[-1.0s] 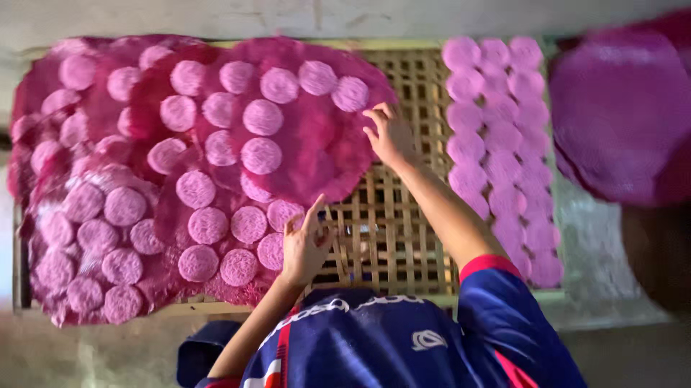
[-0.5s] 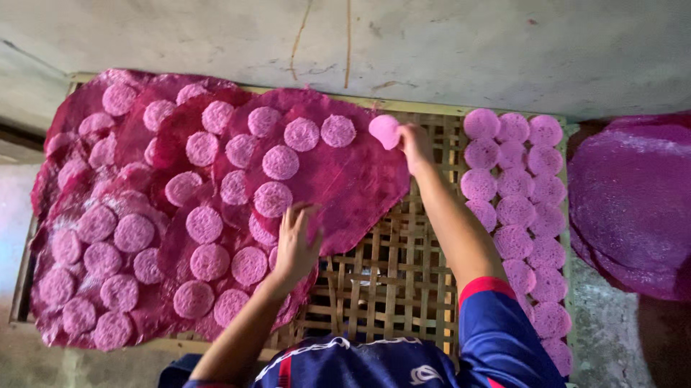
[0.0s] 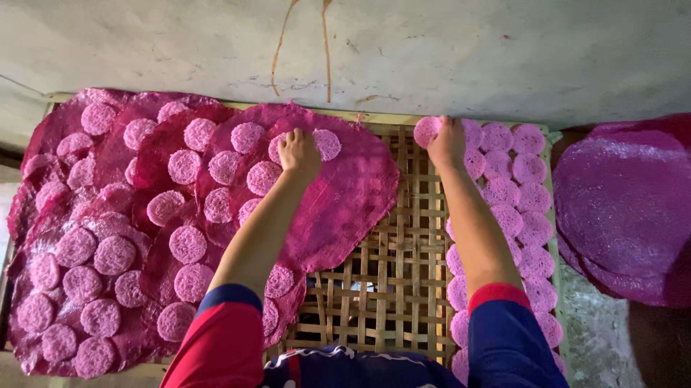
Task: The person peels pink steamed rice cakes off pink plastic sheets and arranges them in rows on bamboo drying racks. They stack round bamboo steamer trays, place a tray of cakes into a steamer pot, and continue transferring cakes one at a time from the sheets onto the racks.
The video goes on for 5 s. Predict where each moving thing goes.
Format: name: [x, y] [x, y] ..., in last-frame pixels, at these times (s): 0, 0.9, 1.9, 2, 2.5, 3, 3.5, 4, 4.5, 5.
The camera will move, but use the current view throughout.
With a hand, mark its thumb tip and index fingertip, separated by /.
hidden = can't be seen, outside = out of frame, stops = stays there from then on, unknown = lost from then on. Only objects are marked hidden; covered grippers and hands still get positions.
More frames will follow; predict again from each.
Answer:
round pink rice cake: [324, 144] [430, 164] stops
round pink rice cake: [279, 149] [289, 149] [380, 193] [411, 194] [423, 193] [434, 193] stops
round pink rice cake: [263, 178] [263, 178] [263, 178] [267, 181] [277, 174] [422, 225] [436, 234] stops
round pink rice cake: [252, 212] [252, 212] [252, 212] [252, 212] [252, 212] [262, 216] [302, 234] [424, 260] hidden hidden
round pink plastic sheet: [313, 189] [313, 189] [313, 189] [313, 189] [313, 189] [313, 189] [313, 189] [314, 192] [337, 224] [417, 292]
left hand: [317, 146]/[309, 129] [293, 153]/[274, 132] [319, 192]/[308, 171] [281, 178]/[254, 157] [289, 169]/[285, 166] [268, 212]/[251, 189] [312, 223]/[306, 231] [341, 260]/[334, 229] [363, 257]/[370, 246] [399, 300]/[399, 267]
right hand: [433, 126]/[443, 105] [435, 166]/[442, 152] [382, 179]/[381, 173] [408, 188]/[414, 175] [404, 192]/[414, 172] [424, 215]/[428, 207] [389, 234]/[404, 218] [426, 244]/[436, 229] [422, 228]/[427, 214] [461, 235]/[465, 225]

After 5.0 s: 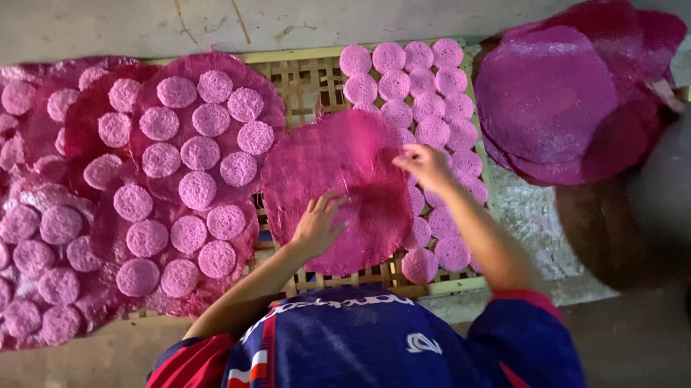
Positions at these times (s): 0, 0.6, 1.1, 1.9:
round pink plastic sheet: [340, 191] [407, 112] [473, 130] [473, 130]
round pink rice cake: [238, 168] [238, 168] [238, 168] [362, 205]
left hand: [348, 223]/[344, 194] [275, 199]/[268, 185] [227, 152]/[221, 132] [267, 195]/[262, 172]
right hand: [396, 154]/[402, 146] [489, 79]/[497, 74] [569, 124]/[592, 131] [363, 201]/[378, 182]

